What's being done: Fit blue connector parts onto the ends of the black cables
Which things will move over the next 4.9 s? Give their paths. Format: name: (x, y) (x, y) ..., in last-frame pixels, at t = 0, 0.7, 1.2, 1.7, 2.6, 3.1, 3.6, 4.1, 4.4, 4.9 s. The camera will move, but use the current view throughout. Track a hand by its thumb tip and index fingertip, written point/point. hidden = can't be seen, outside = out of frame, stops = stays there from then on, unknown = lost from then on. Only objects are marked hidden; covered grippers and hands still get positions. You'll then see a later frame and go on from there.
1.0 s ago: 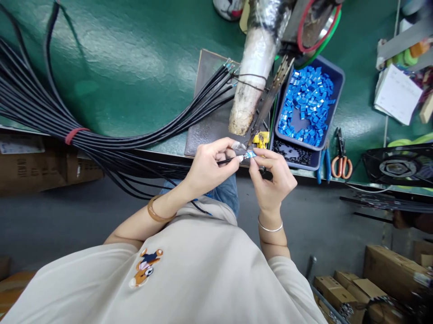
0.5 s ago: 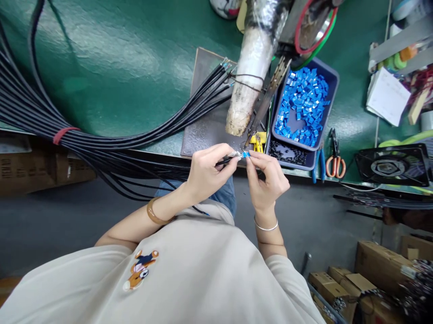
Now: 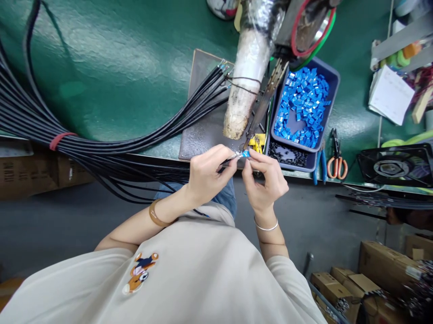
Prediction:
black cable: (222, 166) (219, 169) (212, 185) hidden hidden hidden hidden hidden hidden hidden
blue connector: (245, 154) (242, 155) (236, 190) hidden hidden hidden hidden hidden hidden hidden
black cable: hidden hidden hidden (178, 124) (210, 166) (219, 167) (216, 171) (217, 175) (214, 175) (210, 178)
thin metal pick: hidden (245, 163) (272, 148) (339, 187) (292, 133) (262, 145) (292, 140) (254, 156) (249, 154) (262, 164)
left hand: (237, 158)/(235, 165) (232, 159)/(235, 164) (229, 187)/(228, 186) (192, 120)/(186, 126) (235, 171)/(232, 168) (235, 171)/(233, 169) (238, 171)/(229, 185) (241, 176)/(229, 189) (241, 174)/(228, 186) (237, 185)/(230, 187)
right hand: (246, 163)/(246, 165) (244, 165)/(245, 171) (289, 167)/(293, 172) (346, 209)/(321, 192) (309, 157)/(310, 160) (256, 168)/(254, 166) (292, 165)/(289, 159) (242, 171)/(241, 171) (241, 168)/(241, 172) (260, 178)/(256, 176)

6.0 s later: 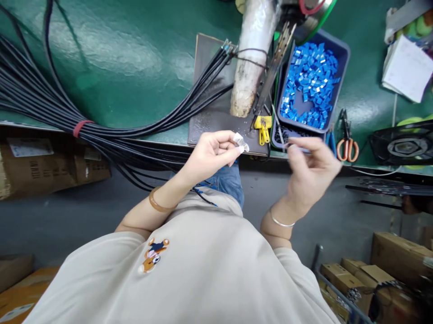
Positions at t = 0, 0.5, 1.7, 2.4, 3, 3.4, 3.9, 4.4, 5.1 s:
black cable: (223, 148) (226, 150) (225, 159) (218, 186) (209, 151) (220, 143) (227, 145) (226, 147) (224, 143)
blue connector: hidden hidden hidden hidden hidden (316, 120) (257, 140) (258, 145) (248, 148)
thin metal pick: (279, 131) (264, 127) (262, 135) (319, 81) hidden hidden hidden hidden hidden
small black connector part: (286, 145) (251, 149) (244, 157) hidden hidden hidden hidden hidden hidden
left hand: (247, 151)/(242, 152) (247, 153)/(243, 155) (243, 162)/(238, 146) (235, 201)/(220, 205) (227, 146)/(230, 137) (245, 143)/(241, 143) (248, 148)/(245, 149) (249, 150)/(243, 153) (247, 146)/(241, 148)
right hand: (289, 143)/(288, 141) (253, 149)/(251, 148) (245, 155)/(248, 160) (324, 119)/(325, 121) (307, 98)/(305, 100) (326, 110)/(330, 114) (261, 148)/(260, 149) (267, 149)/(267, 150) (251, 159)/(248, 158)

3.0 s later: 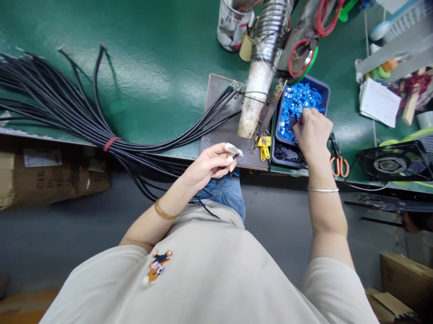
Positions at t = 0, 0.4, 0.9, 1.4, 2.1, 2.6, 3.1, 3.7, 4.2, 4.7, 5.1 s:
black cable: (220, 165) (229, 159) (234, 160) (234, 162) (232, 158) (234, 155) (236, 151) stops
blue connector: hidden (308, 141) (261, 157) (262, 160) (253, 163) (255, 154) (257, 150) stops
left hand: (236, 161)/(238, 154) (251, 159)/(247, 159) (253, 163)/(249, 164) (254, 165)/(248, 167) (252, 162)/(246, 163) (252, 158)/(247, 163) (257, 152)/(250, 159) (255, 150)/(252, 155) (254, 152)/(250, 159) stops
right hand: (299, 123)/(298, 124) (315, 133)/(319, 137) (264, 164)/(264, 164) (269, 164)/(269, 165) (255, 172)/(254, 172) (259, 164)/(260, 167) (260, 161)/(262, 165) (259, 159)/(261, 162) stops

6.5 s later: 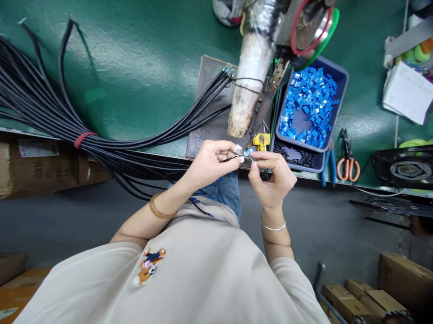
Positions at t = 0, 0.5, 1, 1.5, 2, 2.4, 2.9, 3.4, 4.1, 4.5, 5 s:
black cable: (226, 159) (220, 161) (224, 158) (226, 156) (224, 156) (224, 165) (219, 165) (224, 159) stops
blue connector: (248, 154) (242, 157) (246, 154) (250, 151) (247, 154) (247, 162) (241, 171) (244, 159) (248, 155) stops
left hand: (245, 161)/(242, 162) (238, 161)/(231, 169) (236, 156)/(235, 162) (242, 153)/(240, 157) (239, 156)/(237, 160) (242, 164)/(239, 163) (243, 175)/(231, 171) (241, 161)/(240, 165) (242, 156)/(240, 158) stops
right hand: (251, 164)/(253, 169) (246, 167)/(246, 171) (247, 164)/(246, 168) (248, 162)/(247, 164) (247, 165)/(246, 170) (250, 165)/(248, 168) (244, 170)/(246, 174) (249, 164)/(246, 168) (250, 161)/(250, 165) stops

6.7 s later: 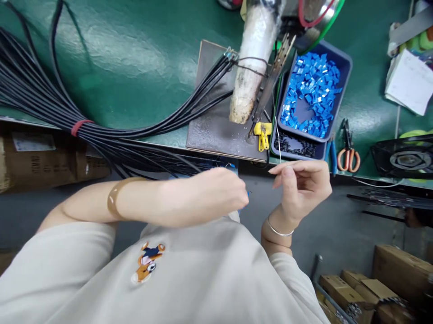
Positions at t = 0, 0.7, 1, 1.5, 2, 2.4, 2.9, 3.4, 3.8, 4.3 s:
black cable: hidden (216, 165) (223, 163) (220, 162) (218, 158) (222, 156) (226, 146) (226, 143) (225, 150) (224, 148)
blue connector: hidden (244, 163) (249, 160) (250, 156) (250, 151) (250, 153) (251, 143) (251, 139) (251, 144) (251, 140)
thin metal pick: (279, 144) (262, 140) (267, 138) (262, 138) (261, 140) (261, 144) (262, 151) (263, 157) (257, 152) (250, 147)
left hand: (226, 189)/(227, 205) (239, 168)/(234, 168) (242, 165)/(239, 168) (242, 160)/(235, 163) (242, 160)/(234, 160) (243, 157)/(242, 160) (244, 145)/(242, 149) (244, 141)/(243, 144) (245, 146)/(241, 145) (241, 146)/(238, 146)
right hand: (283, 166)/(289, 170) (249, 157)/(252, 162) (253, 163)/(253, 161) (256, 157)/(253, 155) (247, 159)/(245, 160) (284, 156)/(294, 146) (253, 155)/(252, 157) (251, 152)/(251, 152) (252, 153)/(251, 153) (252, 152)/(254, 157)

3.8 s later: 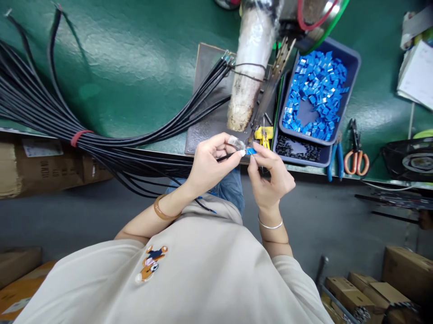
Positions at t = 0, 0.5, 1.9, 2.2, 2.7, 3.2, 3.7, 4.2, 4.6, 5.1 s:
thin metal pick: (258, 160) (250, 154) hidden hidden hidden hidden (251, 151) (253, 152) hidden hidden
left hand: (245, 153)/(241, 152) (240, 153)/(237, 153) (243, 155)/(239, 152) (243, 155)/(237, 151) (242, 154)/(238, 152) (242, 149)/(237, 148) (241, 149)/(238, 148) (242, 150)/(238, 149) (242, 152)/(237, 152) (240, 155)/(236, 162)

